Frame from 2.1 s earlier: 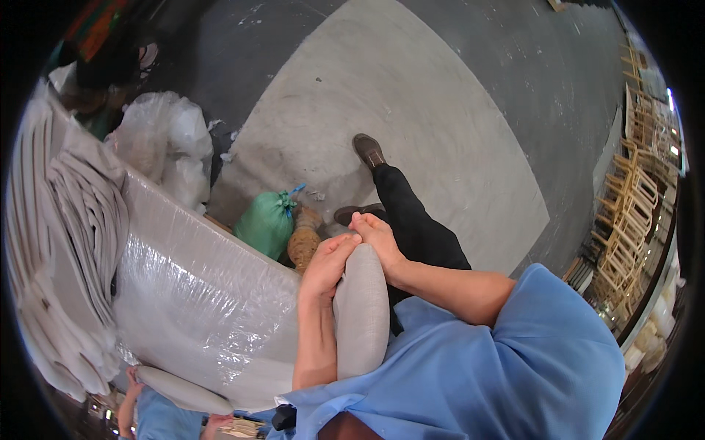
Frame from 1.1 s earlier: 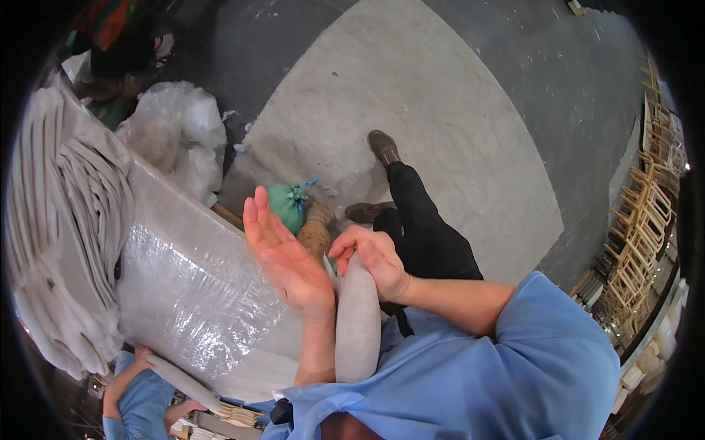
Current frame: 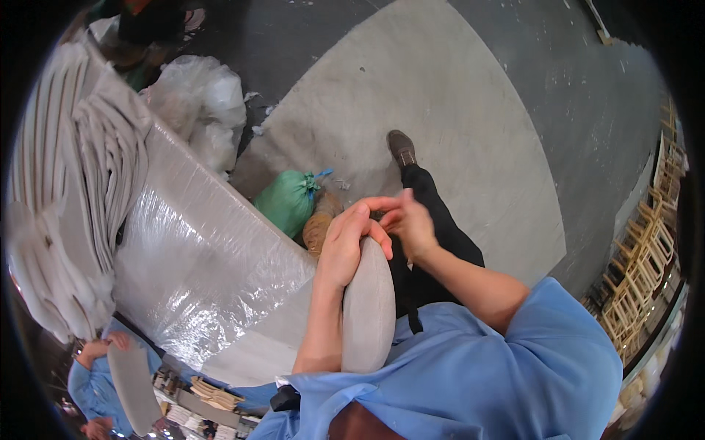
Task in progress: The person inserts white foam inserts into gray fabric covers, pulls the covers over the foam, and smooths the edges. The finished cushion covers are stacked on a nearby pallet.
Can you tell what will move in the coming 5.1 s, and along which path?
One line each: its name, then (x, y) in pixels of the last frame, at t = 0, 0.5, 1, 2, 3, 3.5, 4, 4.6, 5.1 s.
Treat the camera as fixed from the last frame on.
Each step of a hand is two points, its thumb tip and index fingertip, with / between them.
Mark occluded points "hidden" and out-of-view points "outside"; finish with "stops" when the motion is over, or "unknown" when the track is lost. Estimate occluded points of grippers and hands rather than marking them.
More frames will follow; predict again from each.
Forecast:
gray fabric-covered cushion: (368, 306) (366, 324) (336, 324) (352, 308) (342, 306) (355, 300) (349, 299) (230, 350) (331, 360)
left hand: (364, 201)/(393, 201) (306, 269)/(310, 253) (288, 320)/(289, 315) (313, 343)/(327, 336) (322, 344)/(332, 338) (319, 341)/(333, 338) (327, 366)/(328, 363) (339, 383)/(322, 372) (308, 392)/(309, 369)
right hand: (407, 188)/(383, 208) (411, 259)/(393, 272) (276, 277)/(296, 288) (259, 275)/(273, 268) (256, 274)/(272, 266) (257, 256)/(275, 248) (201, 245)/(212, 222) (245, 411)/(206, 363) (334, 402)/(320, 428)

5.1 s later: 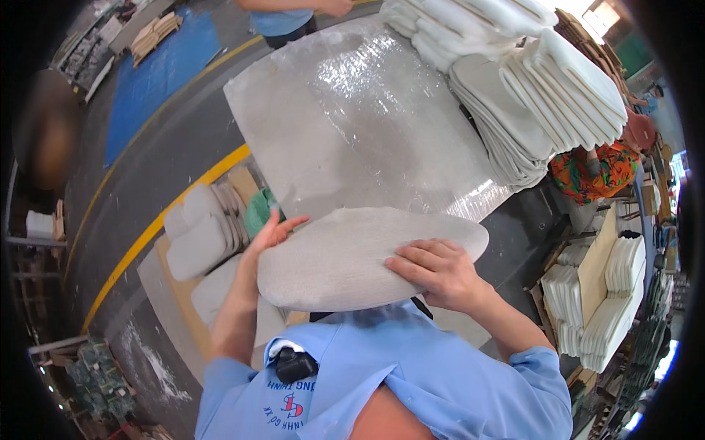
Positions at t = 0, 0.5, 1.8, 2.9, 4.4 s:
gray fabric-covered cushion: (369, 258) (367, 280) (375, 275) (376, 292) (354, 212)
left hand: (281, 208)/(311, 218) (345, 247)/(336, 249) (310, 289)/(295, 264) (302, 273)/(293, 286) (308, 139)/(332, 125)
right hand: (421, 278)/(394, 261) (392, 237)/(383, 213) (433, 241)/(451, 214) (419, 240)/(439, 250) (384, 252)/(390, 225)

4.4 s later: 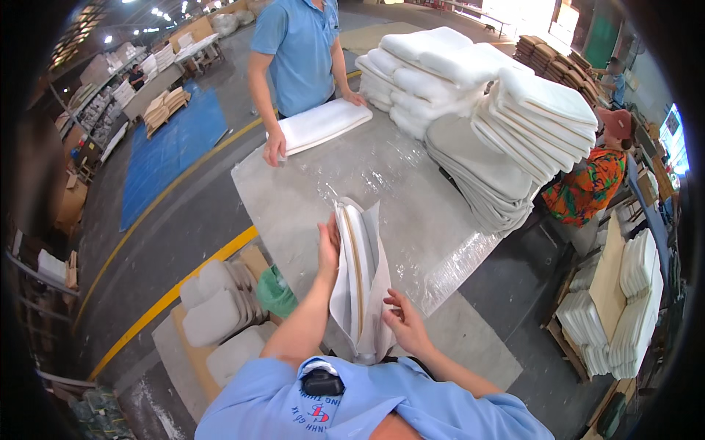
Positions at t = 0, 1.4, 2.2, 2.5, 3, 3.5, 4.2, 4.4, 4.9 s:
gray fabric-covered cushion: (359, 280) (401, 278) (401, 282) (398, 274) (393, 273) (385, 270) (391, 293) (390, 287) (402, 287)
left hand: (317, 219)/(337, 206) (395, 212)/(392, 212) (400, 226)/(412, 240) (392, 201)/(403, 213) (394, 185)/(400, 201) (383, 176)/(383, 191) (307, 304)/(317, 285) (330, 334)/(330, 312) (380, 322)/(376, 281)
right hand: (384, 312)/(389, 290) (397, 203)/(390, 199) (399, 219)/(400, 220) (401, 223)/(400, 223) (393, 214)/(390, 215) (422, 244)/(424, 227) (484, 289)/(458, 285) (490, 246)/(463, 247) (433, 220)/(444, 211)

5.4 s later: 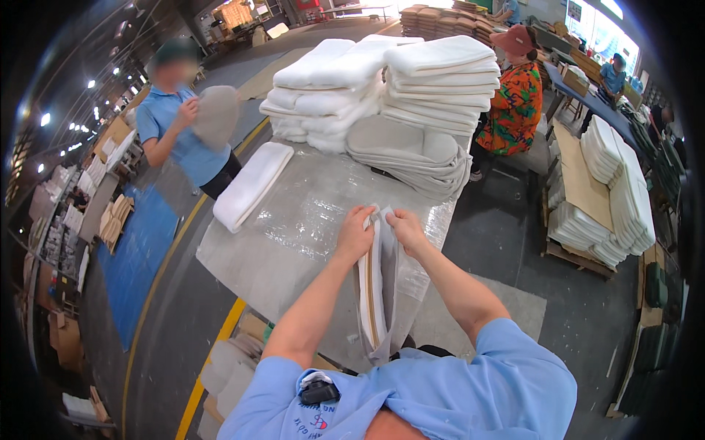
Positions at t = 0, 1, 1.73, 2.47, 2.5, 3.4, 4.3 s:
gray fabric-covered cushion: (377, 286) (377, 292) (386, 276) (367, 309) (367, 311) stops
left hand: (372, 224)/(371, 205) (357, 217)/(363, 223) (331, 258)/(337, 257) (294, 335)/(301, 332) (293, 335)/(303, 334) (313, 358)/(317, 354) (348, 306)/(328, 294)
right hand: (385, 213)/(380, 218) (365, 246)/(372, 248) (379, 206)/(375, 207) (408, 227)/(399, 241) (408, 230)/(400, 245) (426, 277)/(416, 265) (381, 294)/(375, 269)

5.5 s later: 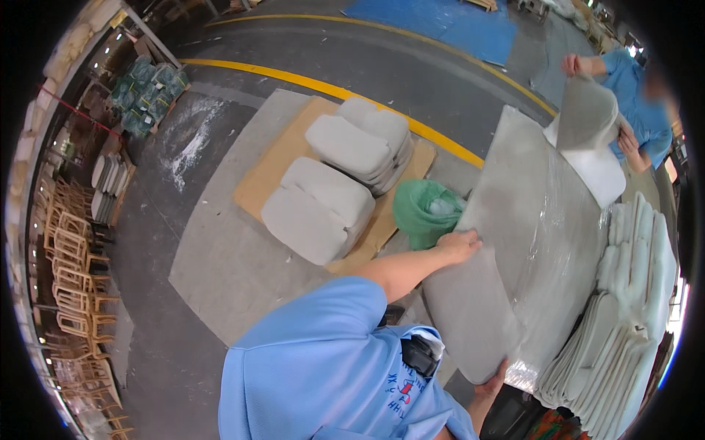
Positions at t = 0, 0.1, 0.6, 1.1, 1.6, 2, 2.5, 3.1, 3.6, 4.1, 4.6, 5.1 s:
gray fabric-covered cushion: (471, 313) (472, 312) (372, 272) (294, 196) (291, 199) (289, 194) (287, 192) (302, 193) stops
left hand: (479, 245)/(476, 237) (477, 245)/(474, 236) (289, 255)/(292, 257) (240, 259)/(243, 262) (279, 226)/(276, 237) (272, 209)/(279, 212) (267, 207)/(272, 210) (273, 250)/(270, 254) (333, 258)/(327, 261) (417, 373)/(412, 372) (538, 349)/(536, 347) (593, 350)/(592, 344)
right hand: (508, 357)/(498, 345) (507, 360)/(498, 347) (405, 302)/(408, 296) (292, 271)/(302, 269) (367, 359)/(369, 360) (353, 338)/(357, 340) (351, 340)/(354, 342) (350, 317)/(357, 320) (353, 393)/(351, 393) (388, 432)/(385, 430) (474, 429)/(471, 425) unknown

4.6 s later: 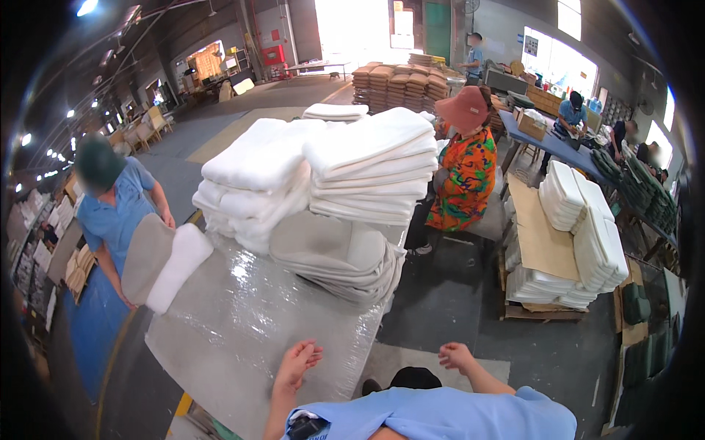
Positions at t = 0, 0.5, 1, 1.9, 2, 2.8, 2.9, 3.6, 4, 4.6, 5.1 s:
white foam insert: (369, 137) (369, 137) (364, 146) (309, 344) (297, 375) (286, 392) (286, 392) (289, 393) (283, 388) (289, 390) (297, 389)
left hand: (311, 347)/(316, 343) (301, 275)/(302, 270) (322, 166)/(322, 176) (278, 410)/(272, 402) (272, 436)/(265, 429) (286, 405)/(266, 395) (294, 407)/(275, 396) (247, 430)/(238, 431) (224, 437)/(235, 427) (288, 403)/(267, 386) (302, 405)/(282, 392)
right hand: (438, 348)/(437, 349) (431, 153)/(429, 146) (414, 115)/(416, 117) (348, 281)/(344, 277) (328, 312)/(326, 306) (305, 380)/(286, 365) (309, 381)/(291, 367) (305, 329)/(309, 318) (310, 317)/(312, 329) (321, 329)/(322, 340) (308, 256)/(306, 250)

